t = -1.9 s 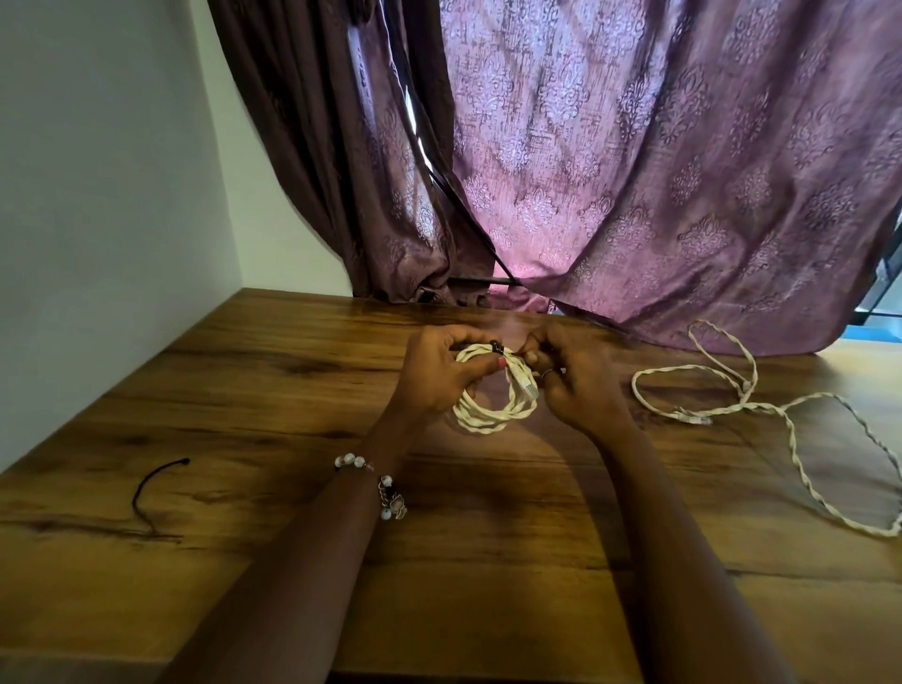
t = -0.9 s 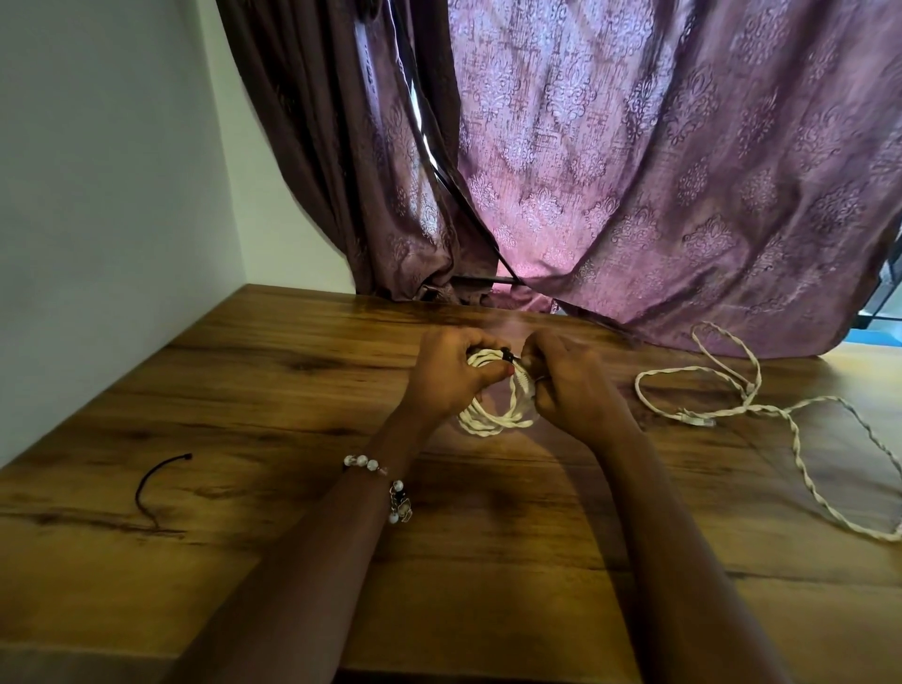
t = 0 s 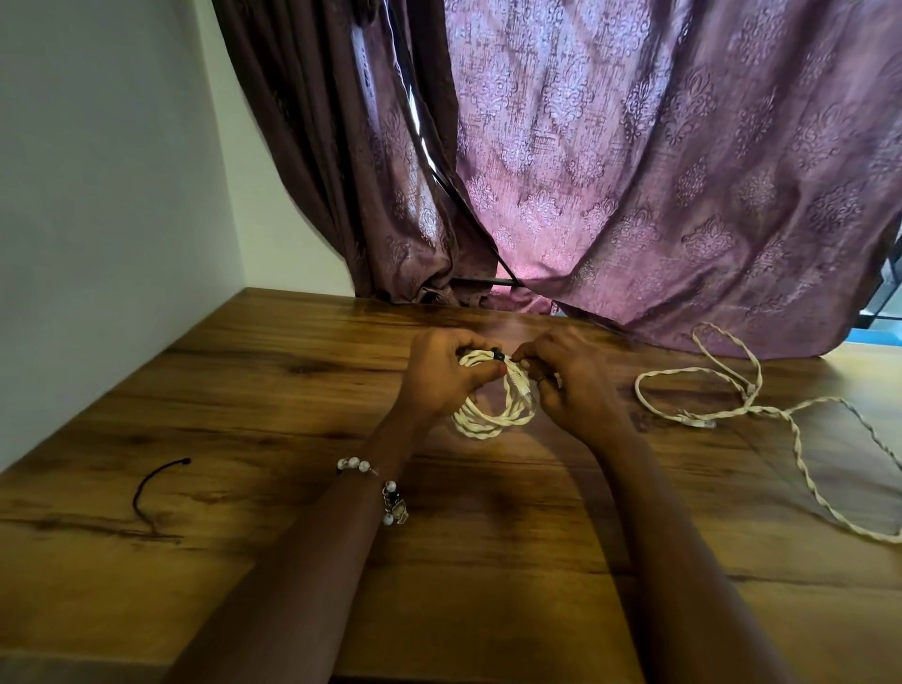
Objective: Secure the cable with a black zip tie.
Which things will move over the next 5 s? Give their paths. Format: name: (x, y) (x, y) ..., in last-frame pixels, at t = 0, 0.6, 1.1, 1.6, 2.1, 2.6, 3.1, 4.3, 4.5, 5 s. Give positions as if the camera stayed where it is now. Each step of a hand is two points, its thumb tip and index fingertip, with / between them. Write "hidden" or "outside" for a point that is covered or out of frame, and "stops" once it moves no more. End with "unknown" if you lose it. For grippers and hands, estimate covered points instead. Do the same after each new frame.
right hand: (531, 361)/(516, 358) (515, 360)/(509, 358) (540, 365)/(534, 322) (544, 364)/(526, 342) (536, 361)/(521, 356) stops

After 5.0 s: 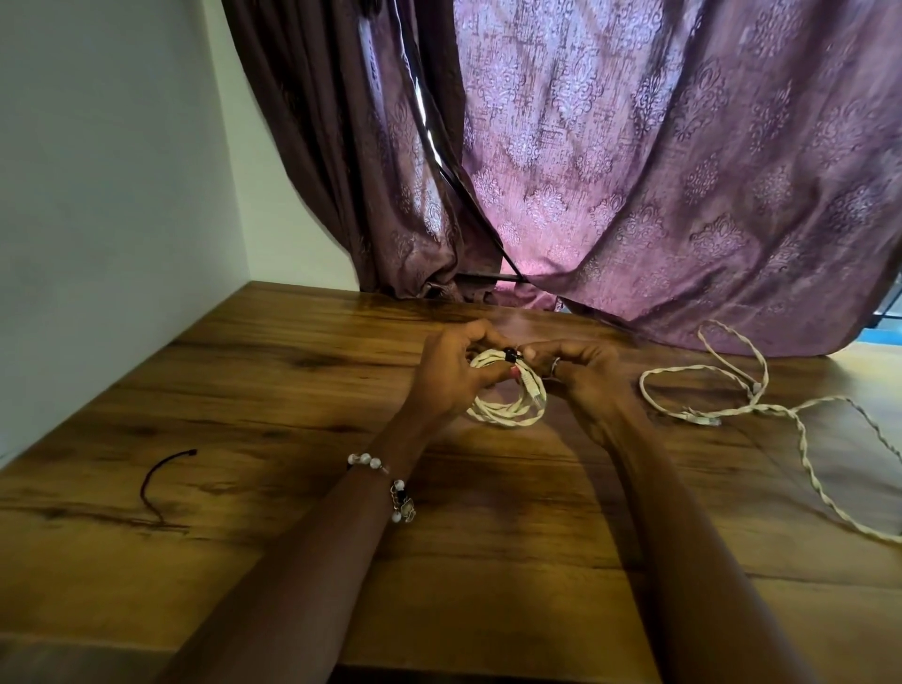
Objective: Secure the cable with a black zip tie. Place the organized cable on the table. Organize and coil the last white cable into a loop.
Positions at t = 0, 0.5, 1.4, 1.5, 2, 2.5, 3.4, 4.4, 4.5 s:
white twisted cable: (507, 389) (510, 396) (517, 387) (517, 378) (533, 397) (654, 457) (890, 564) outside outside
black zip tie: (512, 355) (511, 358) (513, 347) (503, 342) (520, 368) (652, 427) (885, 531) (894, 539) (894, 539)
white twisted cable: (762, 408) (762, 408) (762, 408) (762, 408) (762, 408) (762, 408) (762, 408) (611, 341) (566, 332)
left hand: (519, 371)/(509, 352) (517, 375)/(504, 356) (525, 364)/(510, 335) (520, 358)/(503, 324) (524, 398)/(517, 384) (659, 461)/(649, 447) outside/(863, 549) (556, 298)/(541, 307) (508, 300)/(497, 300)
right hand: (527, 356)/(520, 353) (527, 357)/(519, 354) (527, 347)/(525, 323) (540, 344)/(536, 323) (564, 380)/(563, 374) (901, 449)/(885, 478) outside (646, 412)/(631, 408) (642, 395)/(619, 391)

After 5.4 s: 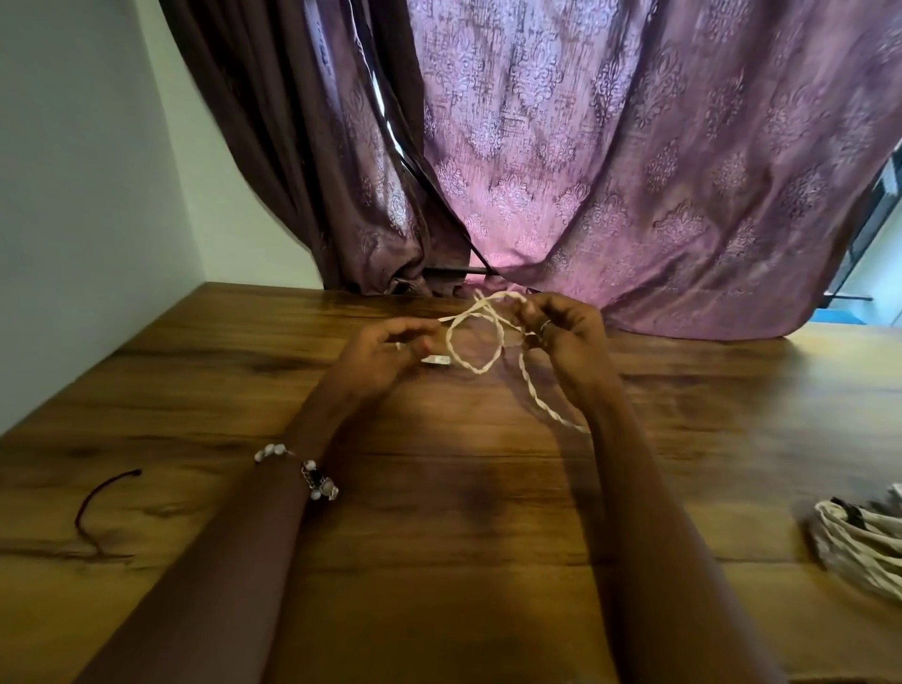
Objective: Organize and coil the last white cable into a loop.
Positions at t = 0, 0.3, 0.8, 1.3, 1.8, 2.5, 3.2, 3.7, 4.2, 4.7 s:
white twisted cable: (490, 331) (495, 326) (478, 321) (464, 322) (485, 347) (551, 379) (478, 369) (463, 359) (451, 335) (443, 350)
left hand: (434, 343)/(440, 323) (454, 335)/(463, 342) (412, 325)/(429, 319) (370, 310)/(386, 276) (402, 360)/(386, 343) (368, 347)/(359, 358) (430, 313)/(452, 352) (410, 293)/(432, 322) (314, 257)/(346, 259) (434, 325)/(454, 347)
right hand: (521, 314)/(510, 317) (552, 296)/(540, 298) (600, 272)/(573, 291) (524, 306)/(499, 316) (608, 289)/(594, 305) (429, 401)/(450, 368) (468, 330)/(464, 317) (502, 328)/(488, 302) (487, 362)/(483, 321) (455, 335)/(450, 318)

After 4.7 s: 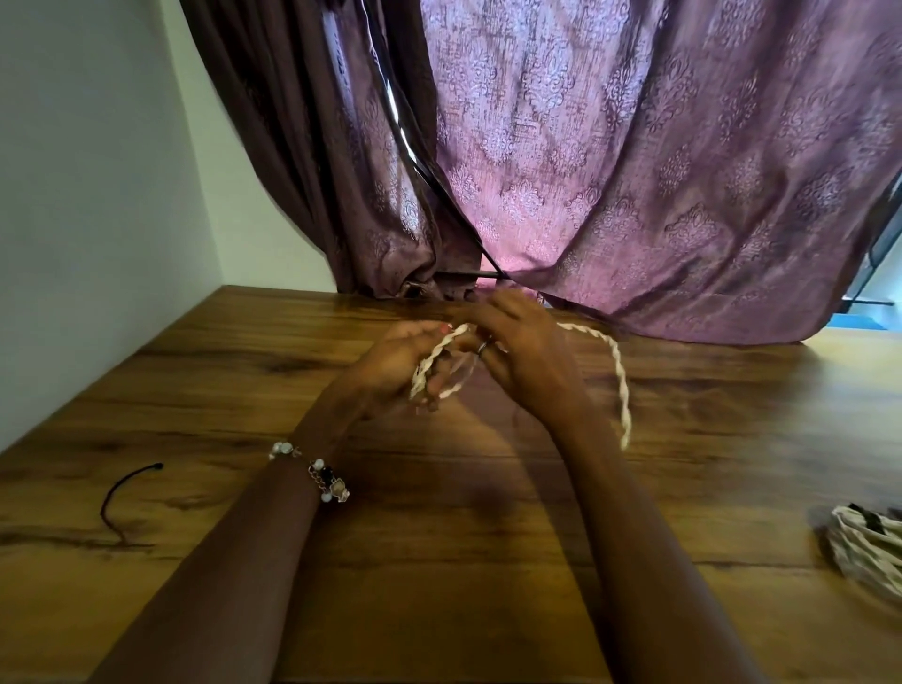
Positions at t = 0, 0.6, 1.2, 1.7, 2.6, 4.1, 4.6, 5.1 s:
white twisted cable: (454, 353) (448, 341) (423, 362) (460, 358) (470, 372) (423, 335) (451, 357) (466, 385)
left hand: (446, 327)/(465, 348) (417, 291)/(427, 309) (339, 266)/(369, 276) (457, 319)/(473, 354) (461, 336)/(477, 349) (422, 297)/(440, 318) (433, 309)/(443, 340) (462, 342)/(472, 361)
right hand: (467, 337)/(462, 320) (475, 350)/(472, 315) (494, 348)/(480, 341) (502, 324)/(504, 308) (493, 364)/(485, 308) (446, 375)/(424, 358) (508, 369)/(511, 352) (491, 345)/(488, 327)

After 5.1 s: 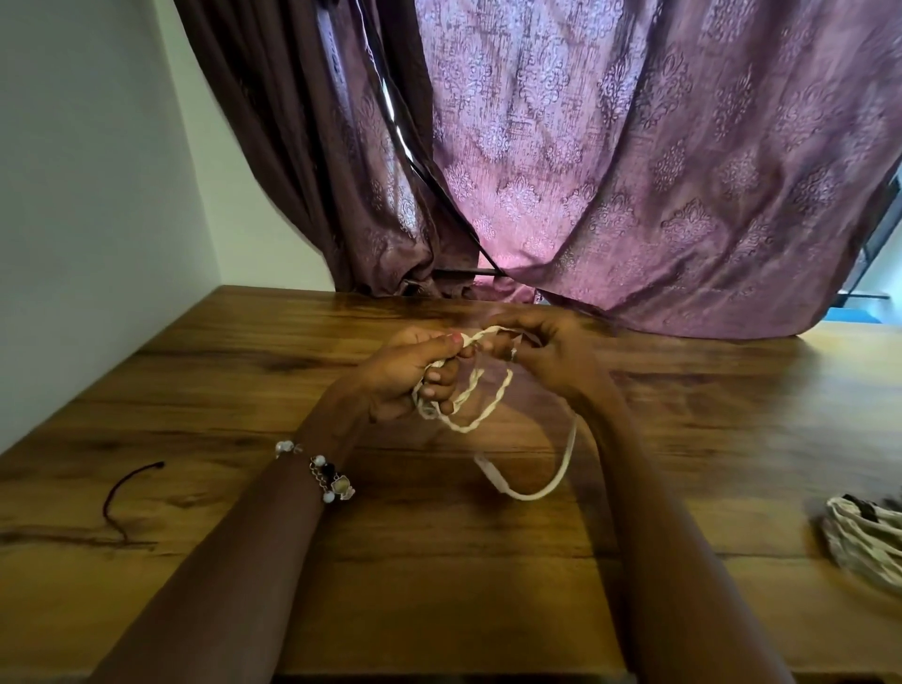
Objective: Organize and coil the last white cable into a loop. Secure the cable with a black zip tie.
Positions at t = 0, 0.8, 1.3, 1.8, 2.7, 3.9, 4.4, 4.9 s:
white twisted cable: (464, 381) (359, 314) (377, 317) (452, 378) (442, 375) (432, 383) (370, 413) (370, 411)
black zip tie: (114, 488) (114, 488) (114, 488) (114, 488) (114, 488) (114, 488) (154, 465) (194, 443)
left hand: (460, 338)/(470, 357) (317, 282)/(327, 298) (329, 270)/(349, 286) (464, 333)/(478, 359) (416, 294)/(411, 336) (412, 323)/(418, 343) (162, 464)/(116, 444) (221, 420)/(201, 450)
right hand: (488, 341)/(485, 323) (506, 350)/(499, 333) (437, 352)/(439, 346) (455, 331)/(469, 348) (451, 330)/(434, 325) (456, 321)/(454, 354) (394, 344)/(396, 383) (393, 339)/(393, 378)

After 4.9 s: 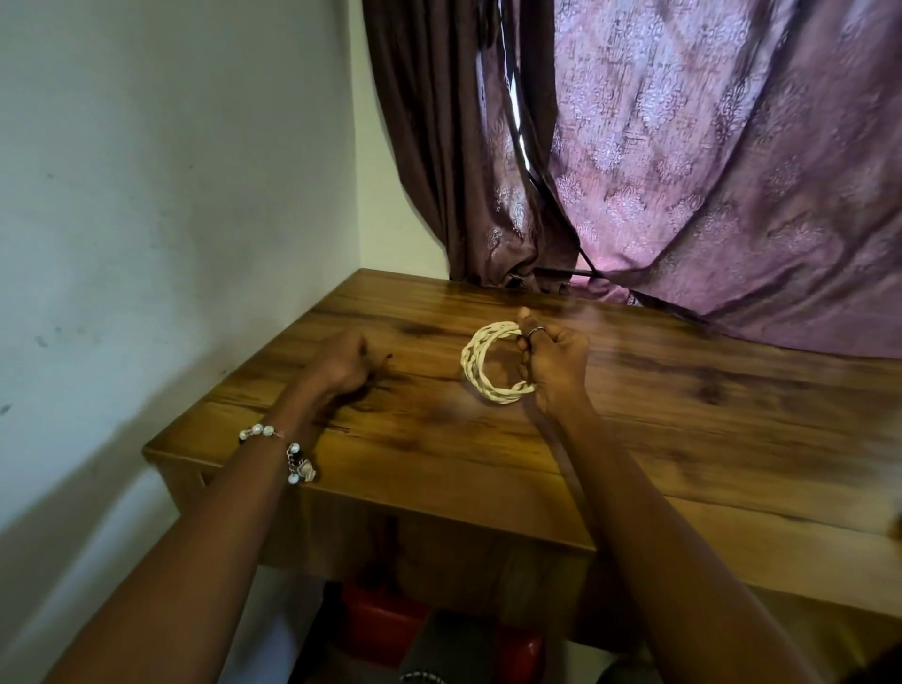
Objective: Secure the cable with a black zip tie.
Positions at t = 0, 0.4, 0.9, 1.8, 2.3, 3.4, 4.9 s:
white twisted cable: (496, 362) (533, 337) (541, 325) (556, 334) (543, 351) (535, 358) (531, 363)
black zip tie: (375, 367) hidden hidden (544, 301) (551, 307) (546, 310) (540, 328)
left hand: (387, 357)/(376, 374) (526, 331)/(501, 307) (533, 312)/(517, 303) (559, 314)/(560, 308) (543, 301)/(542, 302) (535, 308)/(519, 288) (537, 320)/(518, 288)
right hand: (518, 309)/(517, 338) (559, 290)/(552, 316) (559, 287)/(566, 310) (566, 300)/(561, 303) (555, 311)/(556, 302) (547, 316)/(544, 305) (540, 325)/(542, 317)

